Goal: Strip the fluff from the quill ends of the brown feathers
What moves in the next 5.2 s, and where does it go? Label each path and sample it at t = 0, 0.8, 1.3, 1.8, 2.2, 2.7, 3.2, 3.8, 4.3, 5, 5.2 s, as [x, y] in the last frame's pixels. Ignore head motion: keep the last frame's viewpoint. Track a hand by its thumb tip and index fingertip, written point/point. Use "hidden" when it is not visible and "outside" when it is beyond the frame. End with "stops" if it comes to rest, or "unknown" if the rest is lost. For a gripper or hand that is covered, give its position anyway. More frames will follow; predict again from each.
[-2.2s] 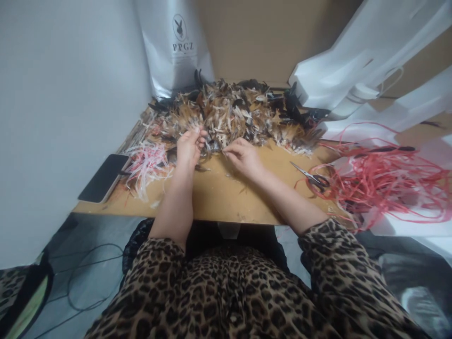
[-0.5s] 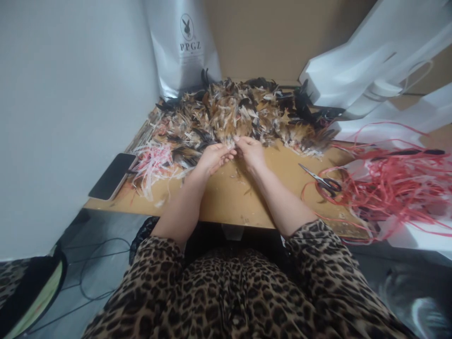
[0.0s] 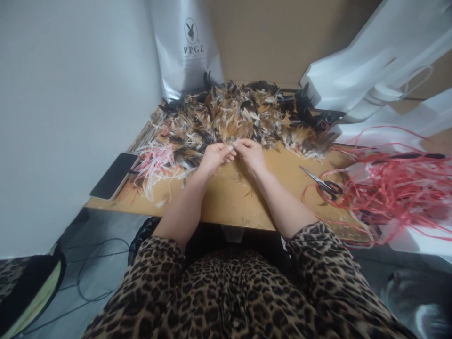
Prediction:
bunch of brown feathers: [232, 130] [193, 117] [188, 119] [188, 115] [175, 113] [136, 115] [137, 117] [178, 116] [218, 121] stops
dark curved feather: hidden hidden [216, 140] [231, 126] [201, 132] [196, 151] hidden hidden hidden hidden hidden
left hand: [235, 146]/[234, 153] [202, 126]/[204, 127] [200, 126]/[201, 127] [197, 127]/[200, 125] [190, 122]/[192, 122] [153, 126]/[155, 125] [152, 127]/[155, 126] [191, 128]/[194, 124] [224, 137]/[224, 138] [226, 139]/[227, 139] [227, 140]/[227, 140]
right hand: [232, 143]/[234, 144] [215, 171]/[214, 172] [227, 159]/[228, 160] [235, 141]/[238, 143] [210, 140]/[210, 139] [213, 160]/[209, 161] [212, 155]/[210, 158] [255, 133]/[253, 135] [252, 140]/[250, 140] [250, 151]/[249, 152] [260, 156]/[253, 149]

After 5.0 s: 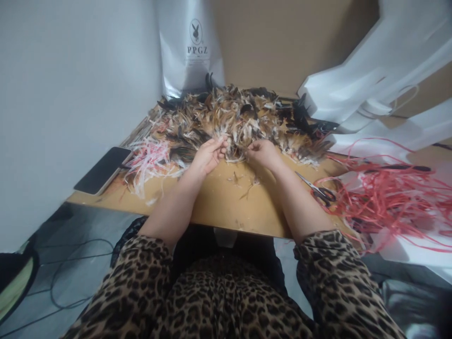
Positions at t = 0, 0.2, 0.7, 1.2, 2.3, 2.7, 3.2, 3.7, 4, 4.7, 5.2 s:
bunch of brown feathers: [218, 123] [218, 123] [221, 126] [228, 130] [233, 139] [230, 137] [233, 134] [234, 135] [235, 134] [242, 137] [245, 139]
left hand: [225, 139]/[226, 139] [225, 139]/[226, 140] [227, 141]/[229, 142] [234, 147]/[235, 149] [238, 156]/[240, 158] [234, 153]/[233, 155] [237, 151]/[237, 154] [239, 152]/[237, 156] [241, 153]/[240, 158] [242, 157]/[241, 161] [245, 160]/[245, 161]
right hand: [248, 153]/[247, 154] [257, 159]/[251, 152] [248, 163]/[246, 164] [248, 159]/[244, 160] [245, 151]/[245, 155] [247, 150]/[243, 146] [239, 149]/[242, 150] [240, 149]/[241, 149] [240, 147]/[243, 150] [237, 151]/[241, 157] [238, 150]/[249, 158]

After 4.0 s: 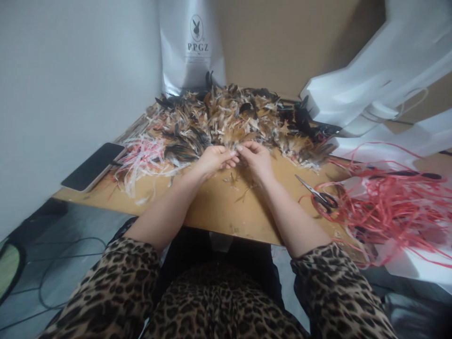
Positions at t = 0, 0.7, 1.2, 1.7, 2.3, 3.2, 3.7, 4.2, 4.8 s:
bunch of brown feathers: [232, 133] [239, 135] [242, 138] [242, 138] [232, 135] [227, 130] [226, 129] [229, 132] [229, 134]
single brown feather: hidden hidden hidden hidden hidden hidden [240, 163] [246, 149] [241, 148]
left hand: [238, 153]/[236, 158] [239, 157]/[238, 161] [242, 160]/[242, 162] [238, 159]/[239, 162] [238, 153]/[239, 155] [232, 148]/[234, 149] [231, 147]/[232, 147] [231, 150]/[234, 149] [231, 152]/[235, 151]
right hand: [237, 146]/[240, 150] [234, 150]/[238, 157] [235, 149]/[246, 158] [234, 149]/[240, 158] [233, 156]/[237, 156] [249, 167]/[245, 168] [247, 171]/[240, 168] [254, 144]/[252, 142] [246, 147]/[244, 144]

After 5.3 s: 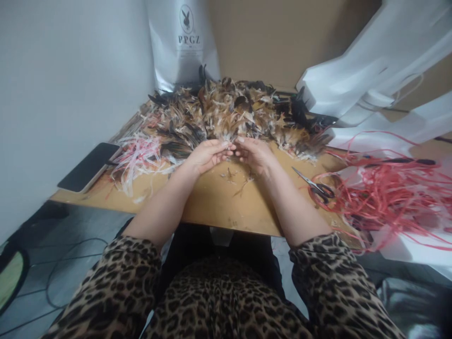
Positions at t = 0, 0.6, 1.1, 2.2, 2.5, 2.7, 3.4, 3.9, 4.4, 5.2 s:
bunch of brown feathers: [225, 126] [222, 126] [226, 130] [218, 123] [217, 123] [217, 123] [236, 135] [222, 127] [225, 128] [228, 128]
left hand: [228, 145]/[232, 146] [227, 144]/[229, 144] [231, 147]/[233, 149] [226, 140]/[226, 143] [226, 140]/[225, 143] [227, 140]/[225, 143] [233, 152]/[233, 155] [229, 144]/[228, 149] [231, 145]/[231, 149] [232, 147]/[232, 150]
right hand: [237, 138]/[235, 142] [242, 134]/[246, 140] [234, 139]/[240, 146] [239, 158]/[236, 158] [238, 157]/[235, 160] [239, 156]/[238, 157] [241, 160]/[240, 161] [235, 148]/[236, 146] [231, 143]/[235, 145] [232, 141]/[235, 144]

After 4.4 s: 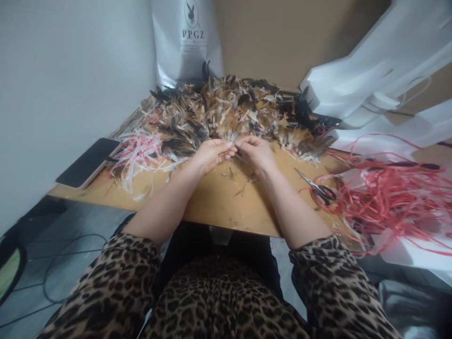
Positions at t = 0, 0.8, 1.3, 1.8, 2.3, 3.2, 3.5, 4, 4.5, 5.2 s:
bunch of brown feathers: [228, 126] [231, 127] [236, 127] [220, 117] [222, 119] [229, 128] [230, 123] [228, 125] [230, 128] [231, 123]
left hand: [234, 144]/[234, 148] [235, 146]/[235, 149] [239, 147]/[239, 152] [227, 134]/[228, 137] [228, 137]/[229, 140] [232, 148]/[235, 146] [234, 141]/[235, 143] [233, 143]/[235, 144] [234, 147]/[236, 149] [232, 140]/[232, 144]
right hand: [235, 142]/[239, 145] [235, 140]/[238, 143] [236, 140]/[241, 145] [244, 155]/[244, 157] [246, 157]/[243, 157] [241, 144]/[236, 146] [240, 136]/[241, 147] [238, 137]/[244, 143] [235, 143]/[240, 146] [237, 142]/[238, 145]

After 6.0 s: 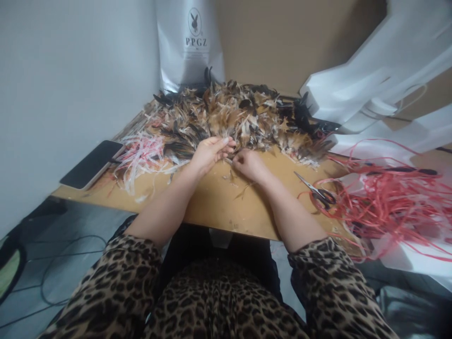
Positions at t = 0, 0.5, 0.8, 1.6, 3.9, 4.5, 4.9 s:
bunch of brown feathers: [226, 121] [233, 127] [235, 129] [229, 129] [238, 135] [234, 134] [237, 139]
left hand: [230, 138]/[232, 140] [234, 145]/[230, 150] [236, 148]/[234, 151] [233, 149]/[234, 150] [240, 150]/[238, 158] [230, 155]/[225, 155] [234, 151]/[233, 158]
right hand: [236, 162]/[234, 166] [237, 161]/[238, 161] [236, 161]/[236, 163] [234, 147]/[235, 148] unknown

